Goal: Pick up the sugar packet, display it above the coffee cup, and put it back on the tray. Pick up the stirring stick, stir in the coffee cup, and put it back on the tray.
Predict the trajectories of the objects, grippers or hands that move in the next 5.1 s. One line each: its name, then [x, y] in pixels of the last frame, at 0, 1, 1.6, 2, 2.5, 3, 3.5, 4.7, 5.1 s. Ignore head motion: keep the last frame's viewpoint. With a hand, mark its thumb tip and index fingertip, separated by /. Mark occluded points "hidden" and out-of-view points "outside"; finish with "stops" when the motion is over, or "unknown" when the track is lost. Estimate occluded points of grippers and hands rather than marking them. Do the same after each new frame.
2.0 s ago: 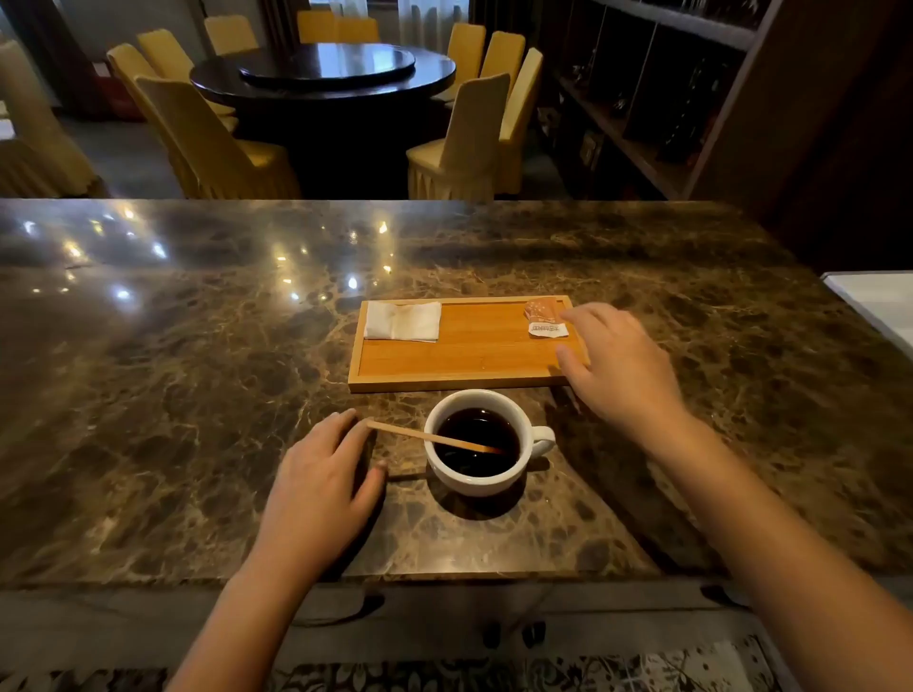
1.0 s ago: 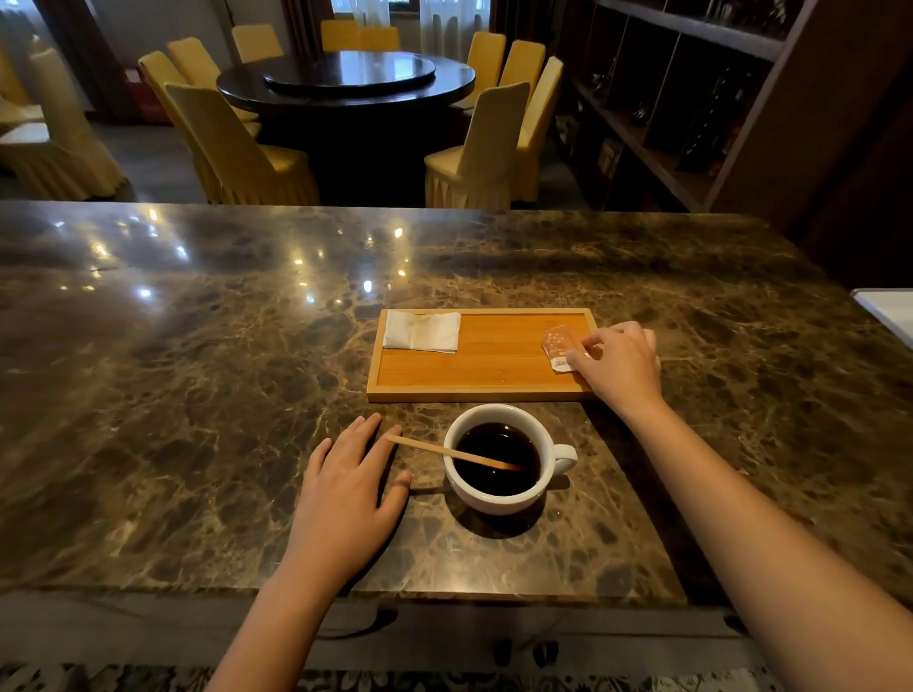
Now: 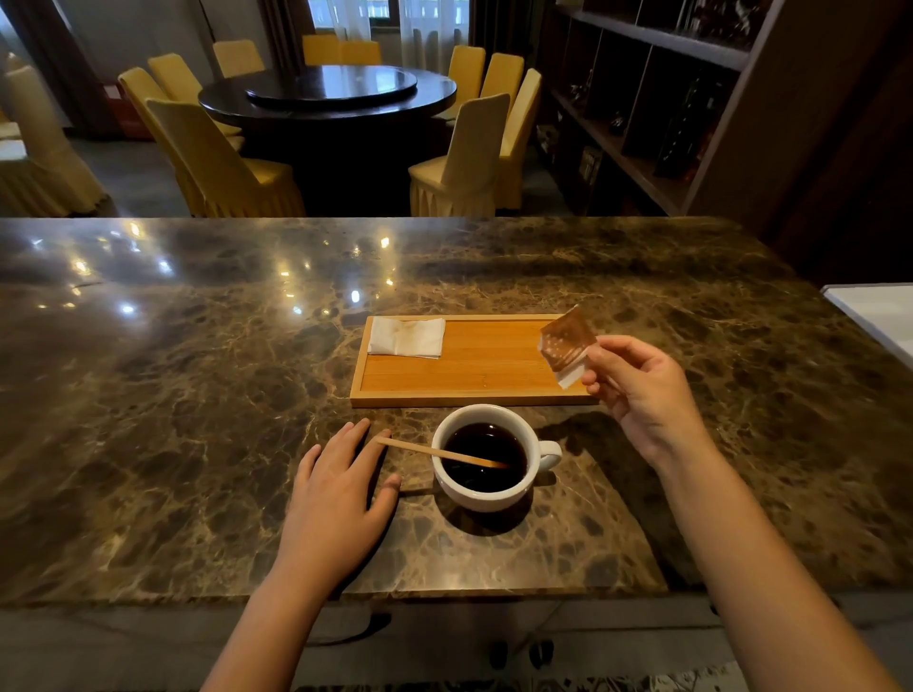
small brown and white sugar packet: [568, 347] [506, 396] [521, 389] [561, 333] [556, 352] [553, 345] [551, 333] [552, 341] [552, 341]
wooden stirring stick: [441, 452] [441, 452] [441, 452] [441, 452] [441, 452] [441, 452] [441, 452] hidden [548, 412]
right hand: [587, 349]/[588, 338] [521, 383]/[513, 376] [546, 377]/[537, 375] [576, 342]/[575, 342] [575, 346]/[582, 337] [548, 376]/[541, 350] [547, 360]/[541, 341] [475, 406]/[465, 396] [563, 396]/[560, 388]

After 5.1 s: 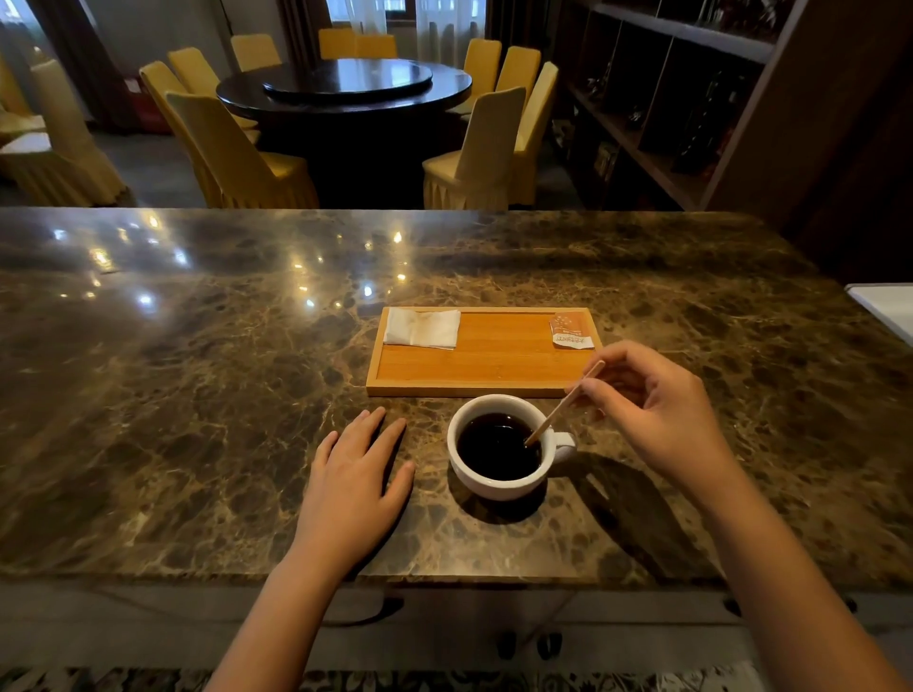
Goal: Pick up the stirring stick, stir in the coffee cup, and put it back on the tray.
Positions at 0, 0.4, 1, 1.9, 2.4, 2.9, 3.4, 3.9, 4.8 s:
wooden stirring stick: [564, 404] [533, 426] [548, 445] [561, 441] [546, 415] [529, 438] [550, 436] [555, 428] [454, 305]
right hand: [580, 387]/[578, 378] [563, 414]/[553, 409] [565, 429]/[557, 423] [581, 423]/[578, 418] [568, 410]/[561, 404] [554, 423]/[547, 419] [566, 434]/[556, 423] [579, 408]/[570, 399] [486, 309]/[477, 292]

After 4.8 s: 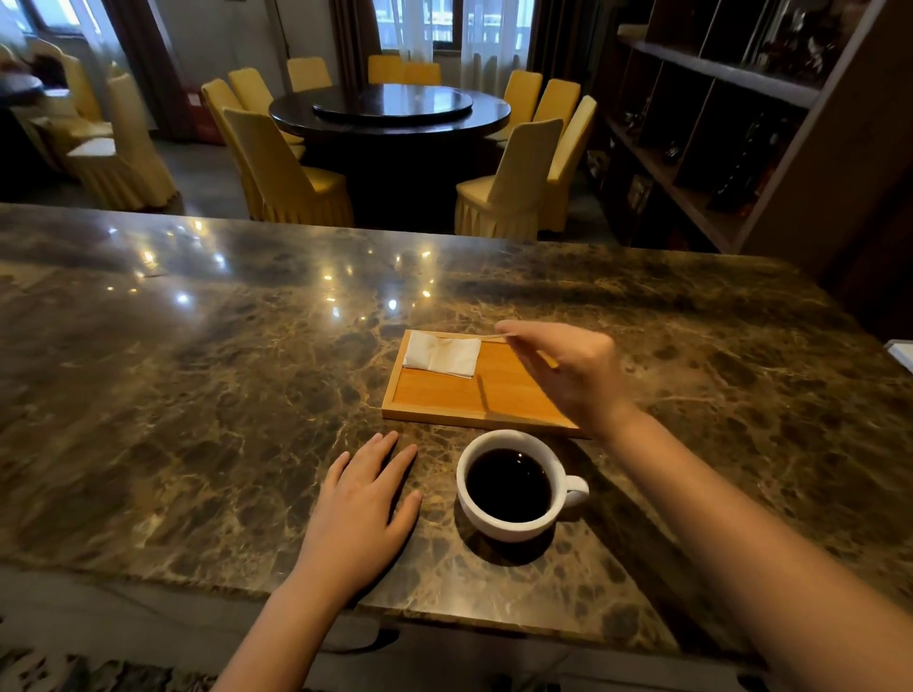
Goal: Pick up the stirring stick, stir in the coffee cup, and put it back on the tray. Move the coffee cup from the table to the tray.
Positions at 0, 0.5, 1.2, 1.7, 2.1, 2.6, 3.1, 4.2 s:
wooden stirring stick: [475, 337] [434, 362] [433, 379] stops
white coffee cup: [511, 485] [511, 485] [511, 485] [511, 485] [508, 484] [513, 481] [545, 383] [533, 367]
right hand: [506, 343]/[498, 326] [441, 380]/[428, 368] [454, 395]/[449, 376] [566, 462]/[550, 440] [564, 488]/[558, 498] [570, 489]/[562, 509] [600, 382]/[586, 398] [584, 355]/[572, 368]

